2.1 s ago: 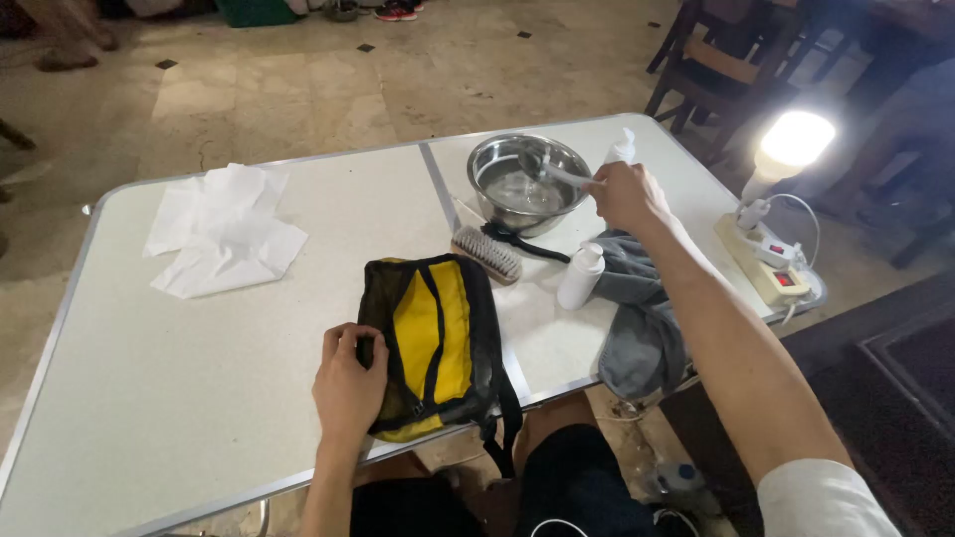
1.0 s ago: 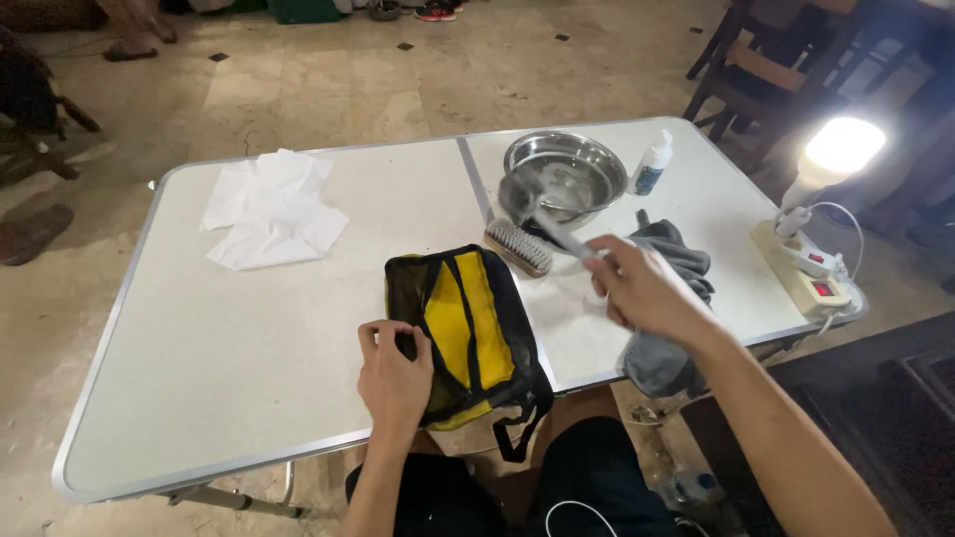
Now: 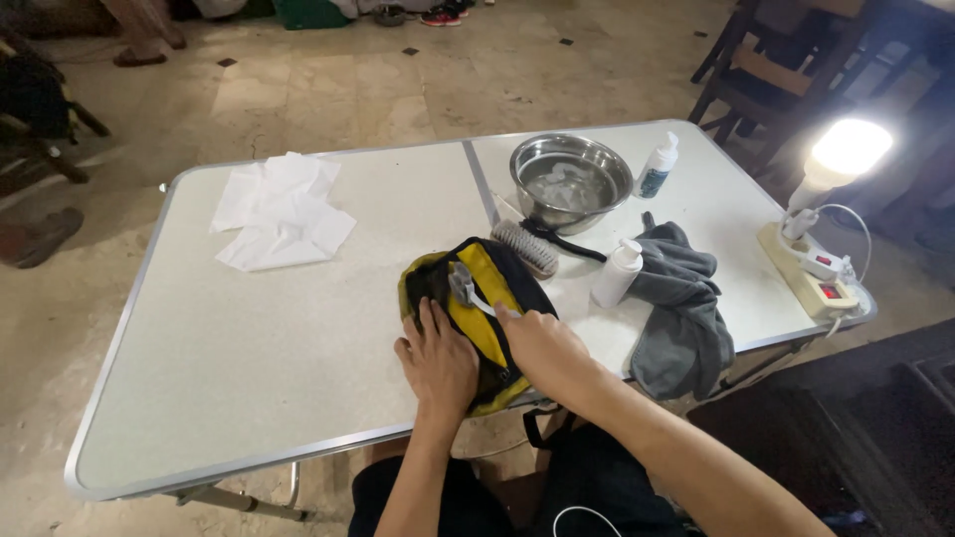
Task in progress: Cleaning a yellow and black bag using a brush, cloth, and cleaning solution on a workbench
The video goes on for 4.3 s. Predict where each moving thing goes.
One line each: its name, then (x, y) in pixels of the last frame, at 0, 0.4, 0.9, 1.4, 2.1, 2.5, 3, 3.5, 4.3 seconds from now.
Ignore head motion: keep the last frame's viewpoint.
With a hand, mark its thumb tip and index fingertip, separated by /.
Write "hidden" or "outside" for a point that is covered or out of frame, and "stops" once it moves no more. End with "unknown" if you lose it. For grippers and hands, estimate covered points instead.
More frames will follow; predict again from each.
long-handled gray brush: (486, 307) (494, 318) (504, 337) (511, 351) (511, 332) (511, 329) (524, 357) (503, 313) (524, 358)
right hand: (526, 335)/(505, 310) (541, 345)/(513, 319) (551, 366)/(523, 342) (579, 397)/(533, 344) (561, 352)/(538, 348) (553, 349)/(537, 344) (573, 375)/(549, 364) (540, 331)/(524, 326) (572, 375)/(547, 360)

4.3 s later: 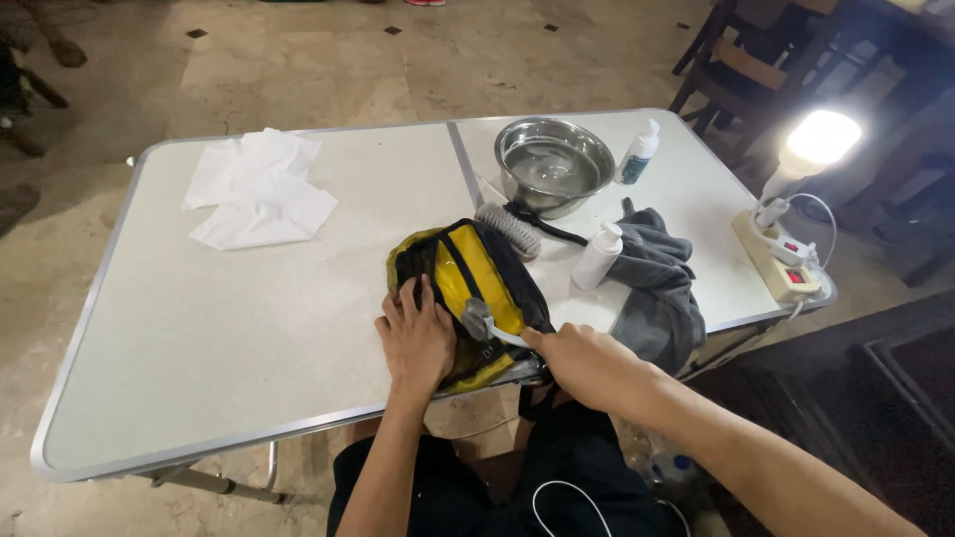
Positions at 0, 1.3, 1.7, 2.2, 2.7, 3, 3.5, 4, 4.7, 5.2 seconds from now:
long-handled gray brush: (506, 337) (503, 335) (476, 287) (559, 214) (628, 187) (635, 202) stops
gray cloth: (655, 285) (655, 285) (655, 285) (655, 285) (655, 285) (655, 285) (668, 272) (787, 283) (494, 343) (504, 335)
right hand: (552, 354)/(528, 340) (560, 364)/(528, 337) (505, 312)/(488, 301) (592, 232)/(594, 224) (648, 203)/(650, 189) (655, 228)/(665, 200) (674, 238)/(677, 224) (843, 251)/(854, 237) (446, 275)/(443, 264) (456, 262)/(455, 252)

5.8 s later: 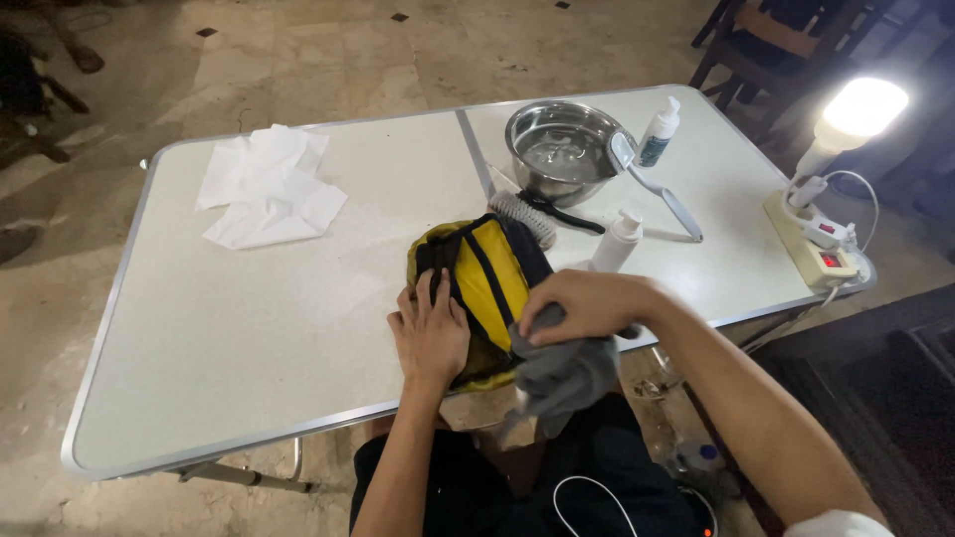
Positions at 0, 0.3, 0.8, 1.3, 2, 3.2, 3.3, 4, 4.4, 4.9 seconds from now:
yellow and black bag: (480, 298) (490, 300) (483, 299) (481, 298) (483, 301) (456, 293) (447, 288) (443, 288) (434, 284) (433, 286)
gray cloth: (564, 370) (755, 321) (701, 287) stops
plain white pump bottle: (615, 245) (615, 245) (615, 245) (615, 245) (615, 245) (615, 245) (615, 245) (596, 262) (507, 336) (498, 315)
left hand: (451, 302)/(445, 273) (472, 302)/(445, 274) (434, 285)/(435, 268) (424, 259)/(439, 242) (422, 319)/(410, 288) (403, 307)/(408, 280) (429, 309)/(409, 287) (466, 363)/(494, 342) (460, 367)/(475, 353) (460, 366)/(475, 356)
right hand: (534, 341)/(528, 337) (748, 247)/(740, 219) (687, 239)/(689, 217) (513, 316)/(511, 289) (498, 338)/(502, 333) (490, 354)/(479, 357) (502, 339)/(505, 323) (578, 265)/(603, 209) (510, 348)/(473, 315) (499, 329)/(473, 297)

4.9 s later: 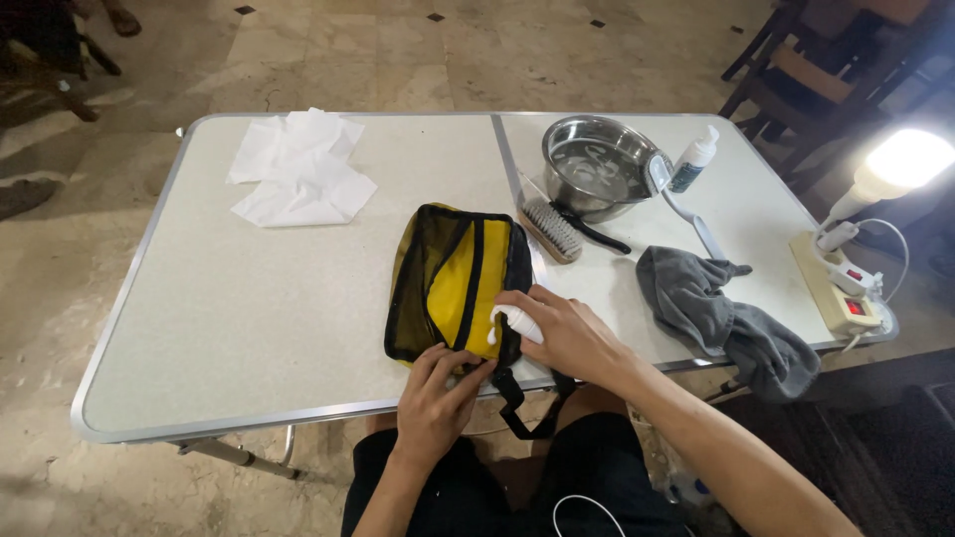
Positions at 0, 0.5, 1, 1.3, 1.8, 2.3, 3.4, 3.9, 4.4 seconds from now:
yellow and black bag: (458, 286) (459, 287) (465, 289) (467, 291) (469, 285) (478, 299) (462, 322) stops
long-handled gray brush: (686, 215) (686, 215) (686, 215) (678, 214) (668, 197) (588, 331) (559, 343) stops
plain white pump bottle: (519, 322) (576, 276) (604, 271) stops
left hand: (476, 370)/(492, 361) (480, 369)/(493, 359) (480, 368)/(496, 358) (490, 372)/(504, 354) (490, 360)/(481, 338) (499, 318)/(501, 282) (486, 343)/(465, 287) stops
right hand: (517, 337)/(495, 301) (552, 287)/(573, 230) (690, 218)/(683, 203) (681, 231)/(691, 229) (685, 230)/(692, 226) (616, 360)/(607, 330) (591, 368)/(577, 360) stops

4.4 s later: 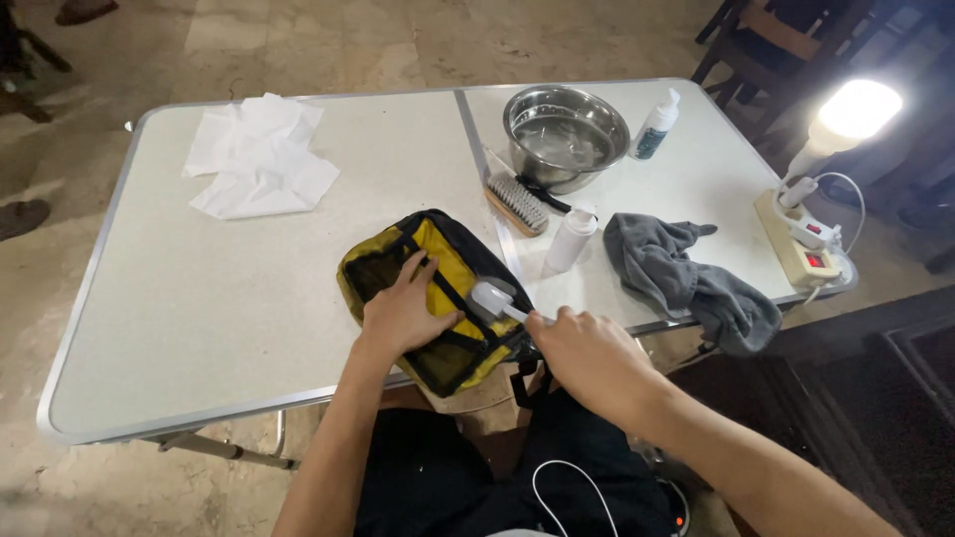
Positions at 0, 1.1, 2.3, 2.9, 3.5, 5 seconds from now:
yellow and black bag: (433, 300) (426, 262) stops
long-handled gray brush: (518, 313) (494, 278) (486, 272) (485, 278) (484, 285) (484, 315)
left hand: (457, 314)/(434, 263) (452, 280)/(433, 225) (455, 280)/(435, 221) (453, 282)/(434, 224) stops
right hand: (561, 341)/(541, 329) (529, 295)/(522, 292) (519, 296)/(508, 293) (502, 317)/(495, 295) (501, 328)/(489, 305) (514, 377)/(494, 339)

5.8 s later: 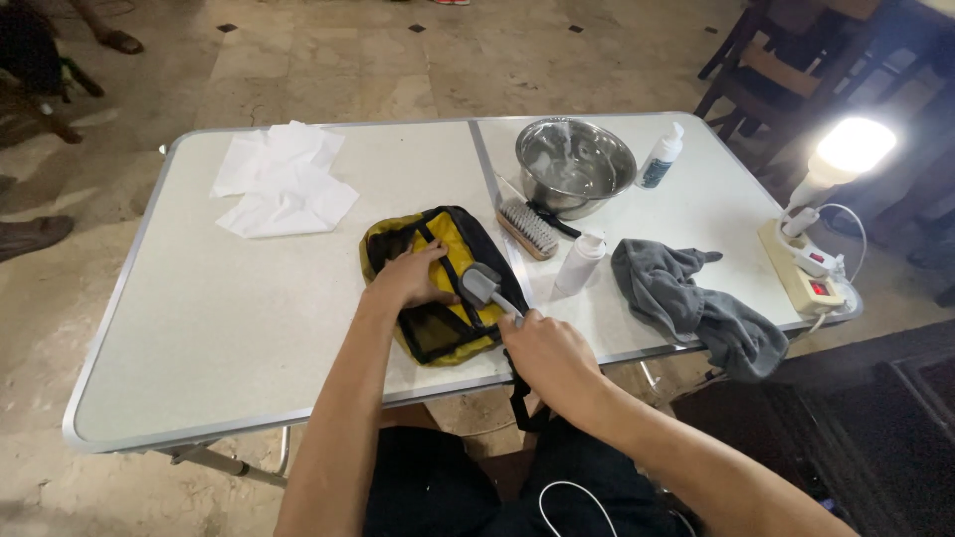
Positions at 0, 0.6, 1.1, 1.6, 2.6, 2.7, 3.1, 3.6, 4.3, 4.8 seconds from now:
long-handled gray brush: (504, 303) (516, 304) (510, 281) (517, 305) (519, 319) (512, 304) (522, 323) (515, 314) (517, 324) (512, 326)
right hand: (528, 339)/(515, 323) (531, 341)/(526, 332) (542, 319)/(529, 288) (533, 357)/(537, 324) (565, 389)/(534, 347) (560, 373)/(521, 322) (550, 383)/(533, 358) (536, 372)/(524, 343) (538, 382)/(528, 356) (542, 400)/(524, 358)

